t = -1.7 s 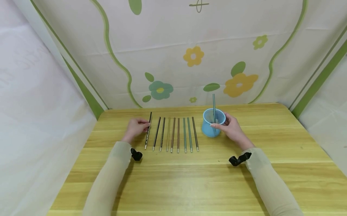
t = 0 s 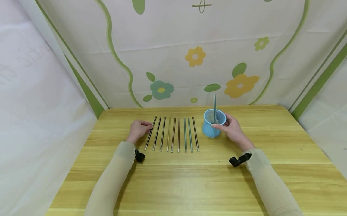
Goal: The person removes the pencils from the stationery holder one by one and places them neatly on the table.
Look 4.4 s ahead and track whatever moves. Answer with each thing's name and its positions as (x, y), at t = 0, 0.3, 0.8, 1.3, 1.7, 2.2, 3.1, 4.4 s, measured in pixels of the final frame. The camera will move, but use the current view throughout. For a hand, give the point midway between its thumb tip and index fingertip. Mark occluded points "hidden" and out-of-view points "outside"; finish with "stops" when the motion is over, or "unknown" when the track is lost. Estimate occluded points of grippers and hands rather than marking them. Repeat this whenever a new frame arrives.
left hand: (152, 126) (152, 126) (152, 121) (163, 112) (173, 111) (186, 109) (205, 110) (218, 104)

